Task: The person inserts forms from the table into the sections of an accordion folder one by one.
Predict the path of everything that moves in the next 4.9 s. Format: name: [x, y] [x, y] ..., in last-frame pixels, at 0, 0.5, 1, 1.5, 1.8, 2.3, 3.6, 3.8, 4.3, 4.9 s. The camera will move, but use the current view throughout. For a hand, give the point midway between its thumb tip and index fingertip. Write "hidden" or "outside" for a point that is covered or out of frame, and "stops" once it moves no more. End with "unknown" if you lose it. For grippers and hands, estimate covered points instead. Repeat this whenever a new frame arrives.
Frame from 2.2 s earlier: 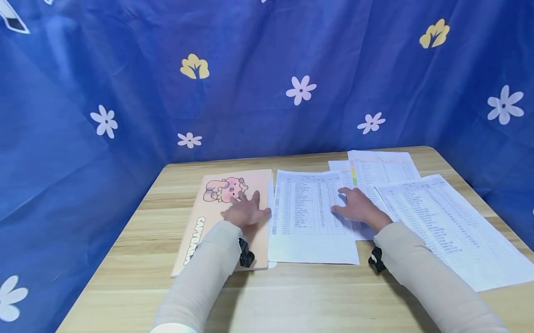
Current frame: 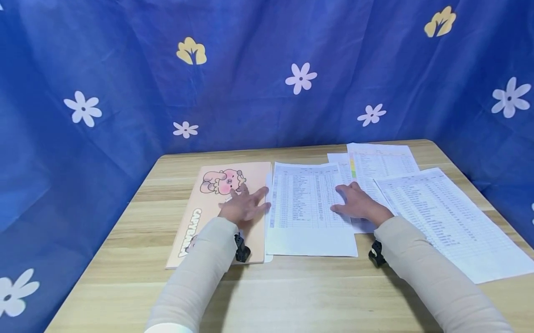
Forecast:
left hand: [254, 195] [254, 195] [252, 192] [254, 198] [253, 197] [251, 191] [241, 180] [240, 179] [234, 175] [229, 175]

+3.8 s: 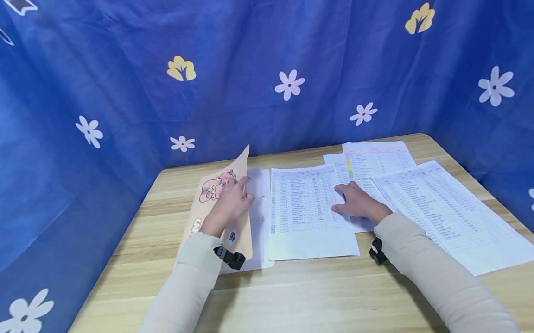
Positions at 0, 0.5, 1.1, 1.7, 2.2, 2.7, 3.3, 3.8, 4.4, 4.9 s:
left hand: [236, 187] [230, 183] [225, 183] [219, 183] [212, 181] [208, 180] [202, 179] stops

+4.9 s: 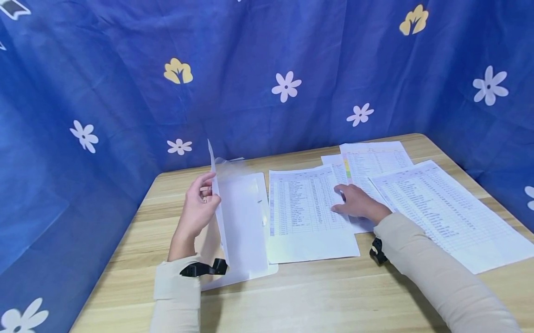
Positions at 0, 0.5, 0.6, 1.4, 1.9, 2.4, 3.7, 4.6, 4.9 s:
white printed form: [309, 210] [309, 210] [309, 210] [309, 210] [309, 211] [312, 210] [317, 201] [305, 203] [302, 206]
left hand: [201, 185] [195, 183] [194, 184] [193, 185] stops
right hand: [320, 199] [320, 199] [320, 199] [320, 199] [320, 199] [321, 196] [329, 183] [317, 186] [312, 188]

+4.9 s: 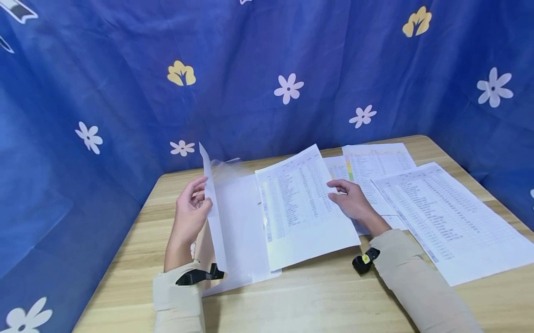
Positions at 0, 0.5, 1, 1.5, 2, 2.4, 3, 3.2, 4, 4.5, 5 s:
white printed form: [304, 207] [301, 209] [297, 210] [291, 211] [285, 212] [283, 212] [283, 209] [281, 209] [274, 213] [268, 214] [263, 214]
right hand: [314, 189] [311, 190] [307, 190] [302, 190] [296, 191] [295, 191] [295, 190] [293, 191] [286, 193] [280, 195] [274, 196]

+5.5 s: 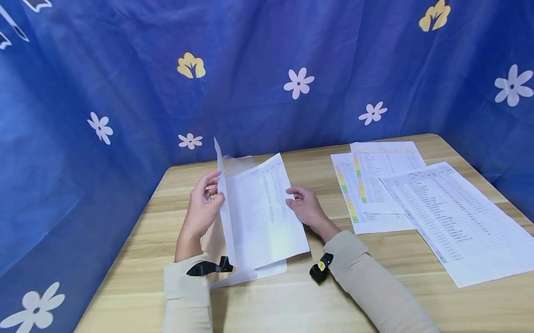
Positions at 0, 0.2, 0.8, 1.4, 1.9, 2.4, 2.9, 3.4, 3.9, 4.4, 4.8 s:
white printed form: [263, 213] [261, 213] [255, 215] [248, 218] [244, 218] [241, 220] [236, 222] [240, 221] stops
right hand: [272, 196] [269, 197] [264, 200] [259, 204] [254, 204] [248, 205] [243, 206] [253, 201] [302, 192] [359, 186] [400, 187]

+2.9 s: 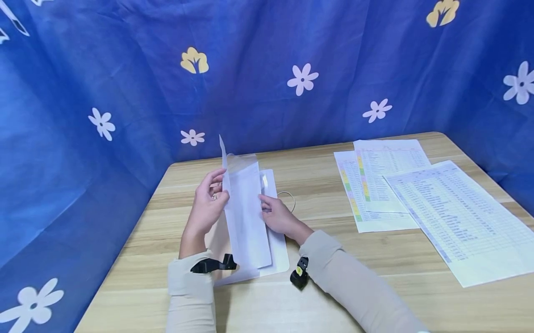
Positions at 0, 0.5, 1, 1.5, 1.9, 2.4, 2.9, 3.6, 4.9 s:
white printed form: [459, 216] [459, 216] [459, 216] [459, 216] [459, 216] [459, 216] [459, 216] [453, 218] [443, 205]
right hand: [245, 204] [256, 198] [305, 190] [363, 184] [404, 186] [438, 191] [470, 200] [470, 203] [464, 202]

